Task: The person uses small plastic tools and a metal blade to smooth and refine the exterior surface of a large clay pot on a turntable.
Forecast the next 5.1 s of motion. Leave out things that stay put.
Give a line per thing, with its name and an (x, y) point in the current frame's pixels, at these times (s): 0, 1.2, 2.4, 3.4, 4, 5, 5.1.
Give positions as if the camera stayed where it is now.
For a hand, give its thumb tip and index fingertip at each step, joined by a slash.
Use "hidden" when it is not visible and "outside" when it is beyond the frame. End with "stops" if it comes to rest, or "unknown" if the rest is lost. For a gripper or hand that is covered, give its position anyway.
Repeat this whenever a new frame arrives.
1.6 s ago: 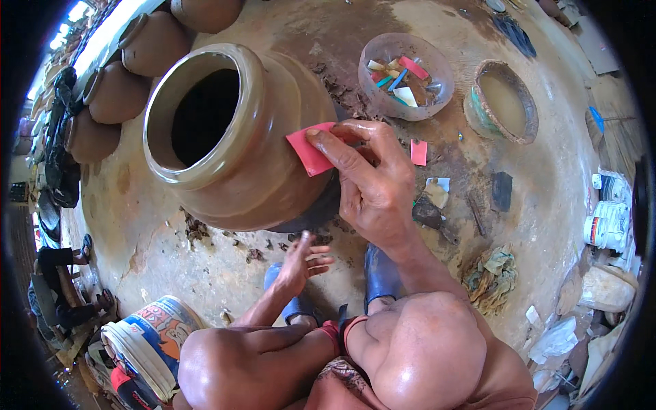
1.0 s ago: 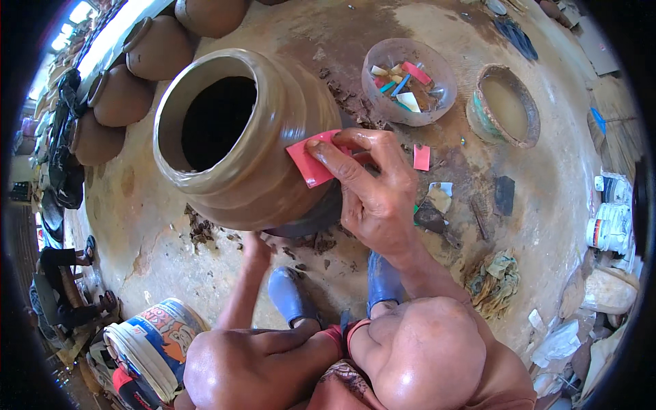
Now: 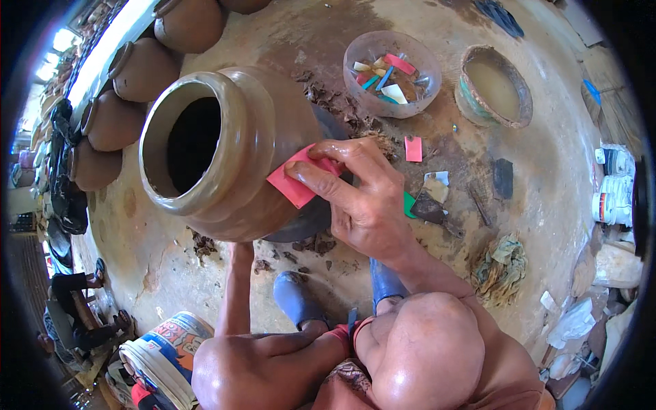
large wet clay pot: (234, 154) (249, 152) (212, 167) (209, 186) (206, 185) (191, 185) (196, 185)
dark round turntable: (313, 213) (341, 141) (312, 157) (301, 193) (300, 182) (295, 160) (301, 158)
red plastic card: (300, 175) (318, 186) (309, 175) (319, 125) (323, 138) (312, 149) (318, 149)
left hand: (244, 222)/(259, 219) (306, 230)/(324, 237) (244, 249)/(252, 255) (289, 238)/(305, 238) (277, 234)/(292, 239) (258, 225)/(272, 222) (251, 226)/(265, 221)
right hand: (328, 196)/(299, 169) (342, 204)/(319, 176) (329, 190)/(326, 165) (346, 138)/(333, 121) (346, 155)/(337, 137) (341, 161)/(338, 144) (340, 162)/(337, 146)

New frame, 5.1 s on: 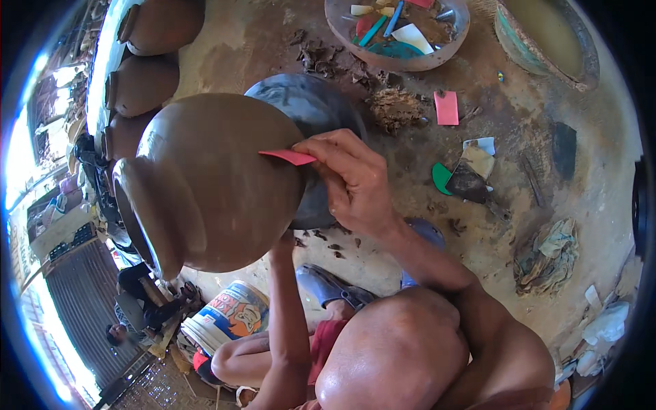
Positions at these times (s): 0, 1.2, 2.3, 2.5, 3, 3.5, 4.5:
large wet clay pot: (213, 183) (223, 178) (228, 173) (219, 178) (223, 177) (221, 173) (227, 171)
dark round turntable: (318, 128) (329, 128) (338, 123) (331, 122) (336, 121) (334, 123) (340, 126)
red plastic card: (290, 157) (288, 183) (285, 191) (266, 203) (268, 215) (263, 220) (263, 229)
left hand: (273, 212)/(291, 199) (313, 212)/(327, 194) (316, 213)/(326, 198) (293, 205)/(299, 191) (302, 205)/(305, 193) (309, 202)/(314, 190) (325, 206)/(337, 194)
right hand: (324, 164)/(311, 149) (322, 184)/(300, 167) (313, 194)/(297, 175) (299, 203)/(280, 185) (302, 216)/(279, 199) (297, 222)/(274, 207) (300, 230)/(274, 218)

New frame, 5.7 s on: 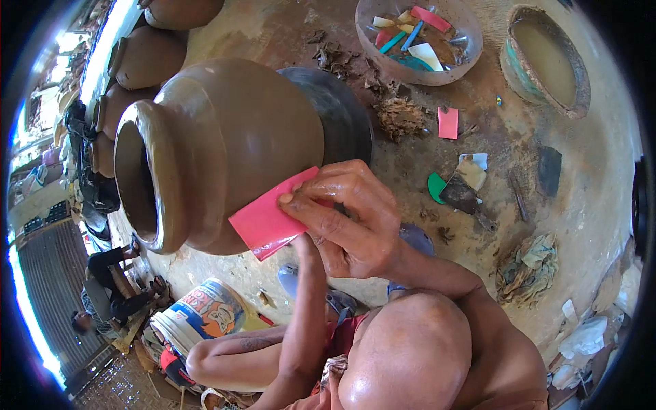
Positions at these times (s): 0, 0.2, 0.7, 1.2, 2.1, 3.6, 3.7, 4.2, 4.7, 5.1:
dark round turntable: (340, 128) (328, 122) (338, 109) (348, 104) (340, 106) (337, 147) (334, 148) (330, 154) stops
red plastic card: (273, 213) (257, 209) (248, 197) (238, 180) (250, 187) (416, 103) (436, 103) (509, 145) stops
left hand: (297, 205)/(316, 197) (282, 199)/(299, 190) (291, 207)/(311, 197) (291, 209)/(310, 200) (281, 209)/(294, 201) (273, 207)/(277, 202) (270, 209)/(276, 203) (258, 211)/(269, 202) (257, 210)/(264, 200) (257, 208)/(263, 199)
right hand: (309, 222)/(288, 202) (302, 219)/(272, 194) (311, 215)/(246, 183) (324, 175)/(239, 162) (318, 213)/(249, 178) (432, 117)/(433, 110) (452, 120)/(453, 112) (509, 155)/(513, 141) (481, 183)/(483, 170) (472, 226)/(477, 207)

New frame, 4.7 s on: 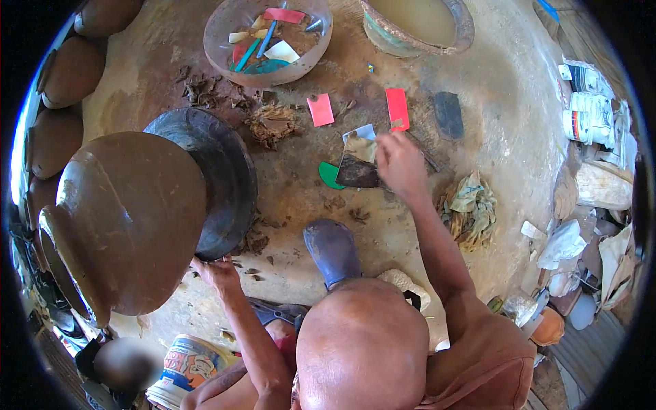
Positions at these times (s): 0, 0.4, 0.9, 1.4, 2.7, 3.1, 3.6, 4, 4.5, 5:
large wet clay pot: (125, 223) (125, 223) (125, 223) (125, 223) (146, 217) (144, 211) (135, 215) (140, 212) stops
dark round turntable: (217, 182) (217, 182) (217, 182) (217, 182) (237, 158) (237, 169) (237, 172) (248, 167) (247, 176) (248, 182)
dark metal scraper: (359, 173) (363, 181) (401, 149) stops
small gray smoothing blade: hidden hidden (368, 176) (368, 186) (256, 14) (87, 161) (96, 184) (103, 182) (102, 193) (107, 204)
left hand: (184, 255)/(190, 243) (184, 253)/(189, 243) (187, 254)/(192, 242) (190, 253)/(191, 243) (189, 254)/(194, 245) (181, 252)/(181, 243) (194, 246)/(197, 233) (216, 241)/(230, 230) (212, 241)/(228, 229) (207, 240)/(220, 228)
right hand: (381, 152)/(379, 139) (389, 196)/(387, 176) (377, 179)/(383, 163) (378, 192)/(375, 183) (259, 8)/(256, 5) (106, 128)/(84, 143) (117, 151)/(93, 168) (127, 156)/(98, 168) (129, 170)/(99, 185) (144, 184)/(107, 202)

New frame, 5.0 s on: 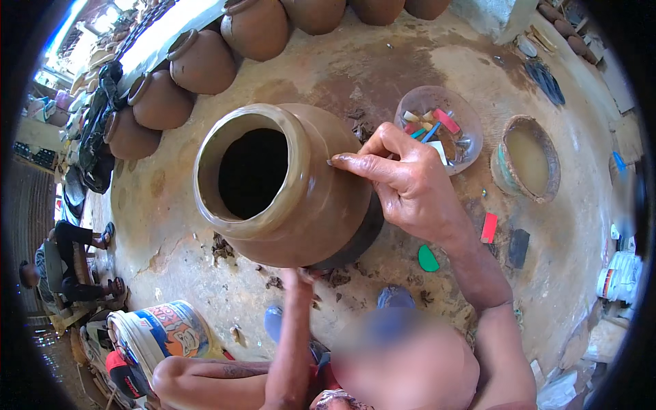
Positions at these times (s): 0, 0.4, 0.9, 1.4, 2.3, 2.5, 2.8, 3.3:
large wet clay pot: (283, 184) (280, 181) (277, 185) (280, 182) (274, 181) (259, 180) (271, 183) (263, 183)
dark round turntable: (367, 228) (361, 230) (359, 235) (354, 242) (343, 247) (328, 249) (342, 250) (359, 187)
small gray smoothing blade: (332, 162) (329, 161) (323, 170) (324, 170) (324, 190) (311, 192) (328, 200) (330, 214)
left hand: (292, 250)/(304, 247) (324, 257)/(342, 262) (314, 257)/(330, 256) (310, 253)/(328, 254) (317, 255)/(334, 258) (275, 249)/(289, 247) (300, 249)/(318, 248) (286, 246)/(301, 240)
right hand: (374, 177)/(344, 163) (370, 174)/(339, 160) (370, 184)/(338, 169) (369, 191)/(343, 173) (371, 207)/(335, 190) (358, 214)/(328, 195) (365, 211)/(339, 199) (360, 231)/(343, 213)

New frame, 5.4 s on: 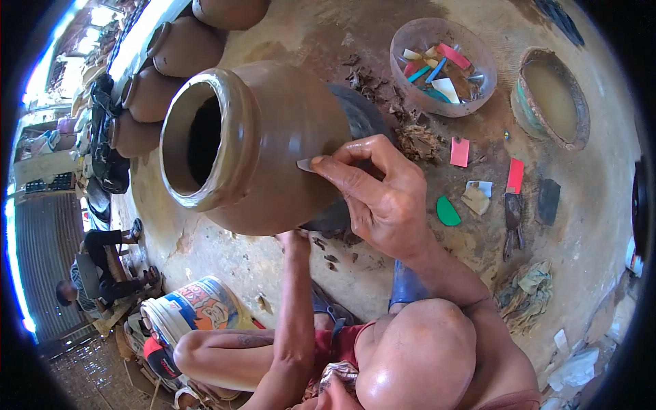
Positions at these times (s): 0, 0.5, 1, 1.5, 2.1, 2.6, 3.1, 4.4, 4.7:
large wet clay pot: (256, 148) (255, 153) (268, 151) (273, 156) (270, 150) (259, 154) (245, 150) (235, 148) (258, 149)
dark round turntable: (361, 133) (366, 134) (371, 136) (367, 138) (366, 139) (359, 142) (351, 141) (342, 149) (363, 150)
small gray smoothing blade: (306, 165) (293, 177) (303, 178) (314, 176) (332, 171) (333, 176) (328, 170) (326, 179) (347, 178)
left hand: (293, 204)/(311, 194) (296, 206)/(312, 199) (309, 208)/(323, 201) (337, 217)/(350, 215) (304, 210)/(322, 207) (284, 209)/(300, 203) (279, 200)/(298, 194) (276, 204)/(294, 198) (311, 214)/(331, 213)
right hand: (342, 184)/(321, 162) (331, 189)/(305, 172) (335, 201)/(313, 176) (352, 193)/(329, 173) (356, 186)/(342, 173) (346, 185)/(340, 176) (351, 186)/(341, 170) (349, 190)/(343, 179) (358, 192)/(353, 180)

